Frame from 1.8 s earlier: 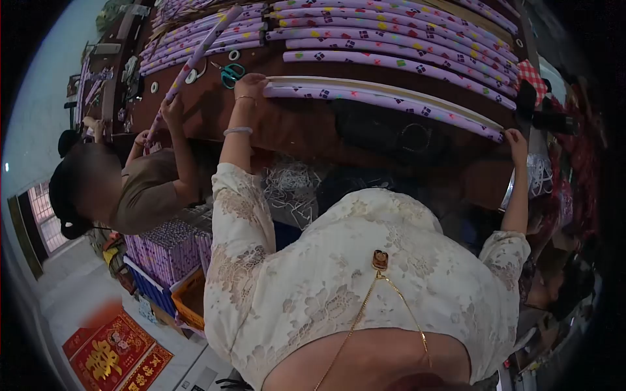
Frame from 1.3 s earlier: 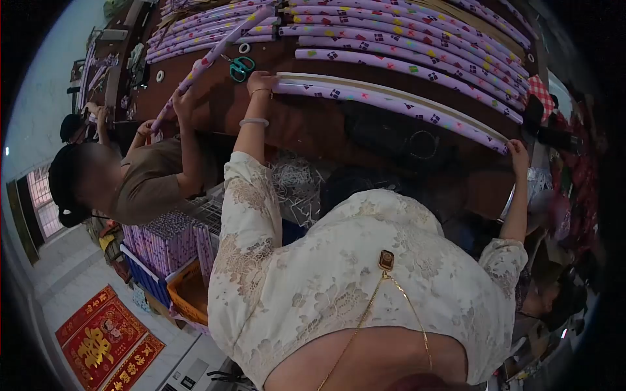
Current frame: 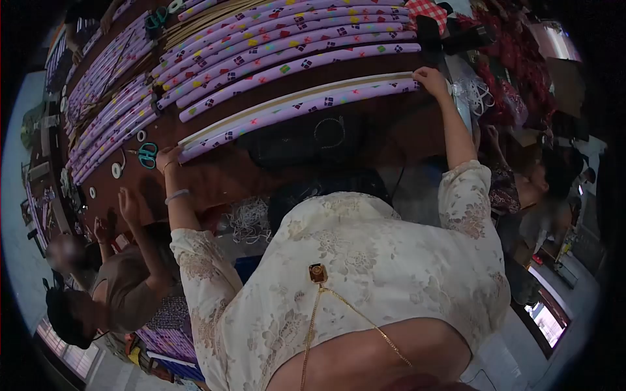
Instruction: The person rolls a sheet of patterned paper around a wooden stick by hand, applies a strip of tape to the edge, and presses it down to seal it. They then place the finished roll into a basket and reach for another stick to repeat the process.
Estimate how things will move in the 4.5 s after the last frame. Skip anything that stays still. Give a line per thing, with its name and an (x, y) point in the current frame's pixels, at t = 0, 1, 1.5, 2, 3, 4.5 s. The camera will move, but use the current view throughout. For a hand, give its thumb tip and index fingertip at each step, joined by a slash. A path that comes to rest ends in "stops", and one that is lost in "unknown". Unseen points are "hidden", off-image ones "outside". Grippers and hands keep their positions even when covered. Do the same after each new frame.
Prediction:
left hand: (179, 146)/(170, 149) (181, 148)/(172, 149) (180, 147)/(173, 148) (180, 148)/(172, 149) (179, 146)/(170, 150) (184, 145)/(179, 159)
right hand: (413, 75)/(415, 74) (414, 73)/(416, 71) (413, 73)/(417, 72) (412, 74)/(415, 73) (410, 75)/(414, 74) (229, 128)/(223, 121)

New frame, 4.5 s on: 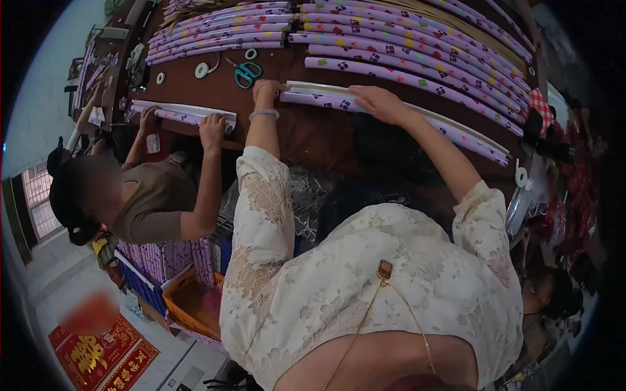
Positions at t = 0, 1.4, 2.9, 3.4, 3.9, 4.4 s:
left hand: (290, 87)/(277, 96) (285, 84)/(274, 90) (332, 99)/(335, 85) (330, 105)/(333, 95) (332, 104)/(329, 96) (330, 105)/(329, 90)
right hand: (358, 100)/(354, 90) (447, 126)/(446, 121) (483, 152)/(490, 141) (480, 157)/(486, 146) (483, 152)/(487, 141) (485, 147)/(488, 140)

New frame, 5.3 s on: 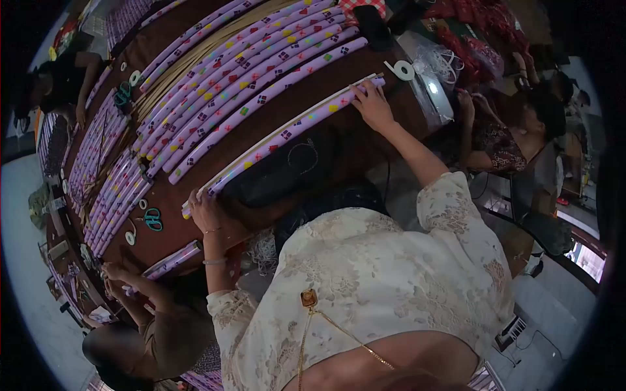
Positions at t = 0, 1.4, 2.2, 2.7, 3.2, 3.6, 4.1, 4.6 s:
purple patterned paper roll: (278, 140) (263, 123) (266, 115) (263, 136) (255, 142) stops
left hand: (211, 197)/(203, 188) (196, 177)/(193, 169) (191, 176)/(187, 171) (195, 190)/(191, 185) stops
right hand: (354, 102)/(353, 87) (337, 79)/(332, 72) (363, 74)/(362, 59) (354, 90)/(348, 81) (290, 130)/(266, 122) (288, 131)/(267, 132) (283, 132)/(268, 138) (262, 136)/(263, 132)

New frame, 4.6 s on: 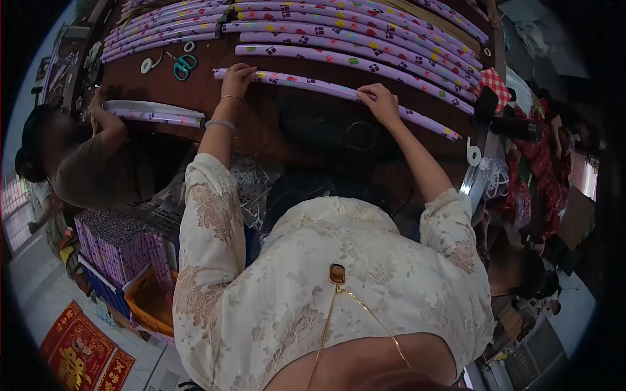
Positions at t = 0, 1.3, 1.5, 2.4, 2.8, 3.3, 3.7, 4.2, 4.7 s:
left hand: (255, 75)/(254, 68) (254, 74)/(254, 68) (254, 74)/(254, 68) (261, 72)/(262, 66) (278, 76)/(278, 69) stops
right hand: (359, 94)/(361, 91) (354, 107)/(345, 84) (355, 104)/(342, 88) (369, 106)/(371, 83) (365, 106)/(353, 87) (358, 103)/(347, 79) (354, 108)/(336, 94) (336, 102)/(317, 89) (324, 100)/(302, 88)

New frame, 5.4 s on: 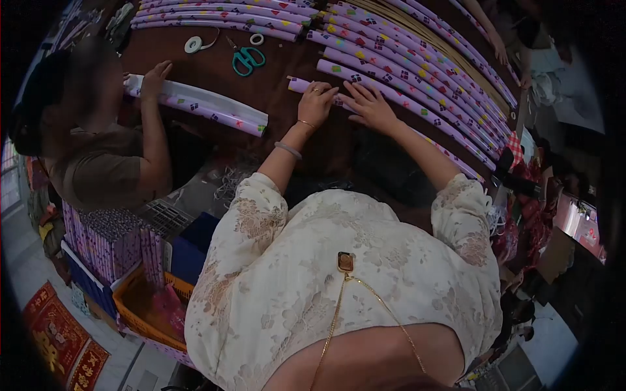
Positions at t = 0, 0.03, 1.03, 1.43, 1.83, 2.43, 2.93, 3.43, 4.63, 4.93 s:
left hand: (333, 98)/(337, 89) (333, 98)/(337, 89) (313, 98)/(300, 78) (296, 79)/(284, 83) (303, 86)/(288, 88) (305, 84)/(292, 89) (299, 80)/(286, 86) (296, 79)/(284, 86) (287, 82)/(276, 88) (288, 82)/(276, 88)
right hand: (354, 115)/(342, 98) (352, 114)/(341, 97) (373, 118)/(367, 102) (372, 120)/(366, 104) (331, 104)/(329, 84) (349, 121)/(349, 103) (388, 137)/(389, 120) (438, 165)/(443, 152) (467, 171)/(490, 188) (472, 172)/(488, 182)

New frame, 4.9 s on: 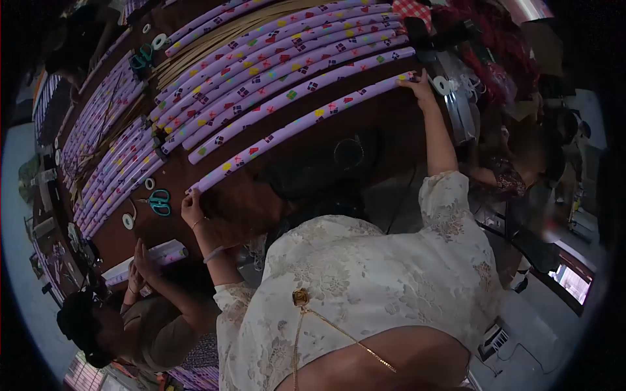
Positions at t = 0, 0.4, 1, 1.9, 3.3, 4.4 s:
purple patterned paper roll: (297, 125) (296, 118) (280, 89) (280, 89) (289, 86) (232, 144)
left hand: (194, 188)/(195, 197) (188, 187)/(190, 194) (187, 172)/(176, 172) (249, 222)/(244, 217) (207, 137)/(195, 150) (337, 293)/(338, 292)
right hand: (398, 79)/(424, 67) (409, 68)/(426, 64) (401, 62)/(415, 58) (299, 171)/(272, 154) (260, 105)/(263, 96) (254, 204)/(234, 198)

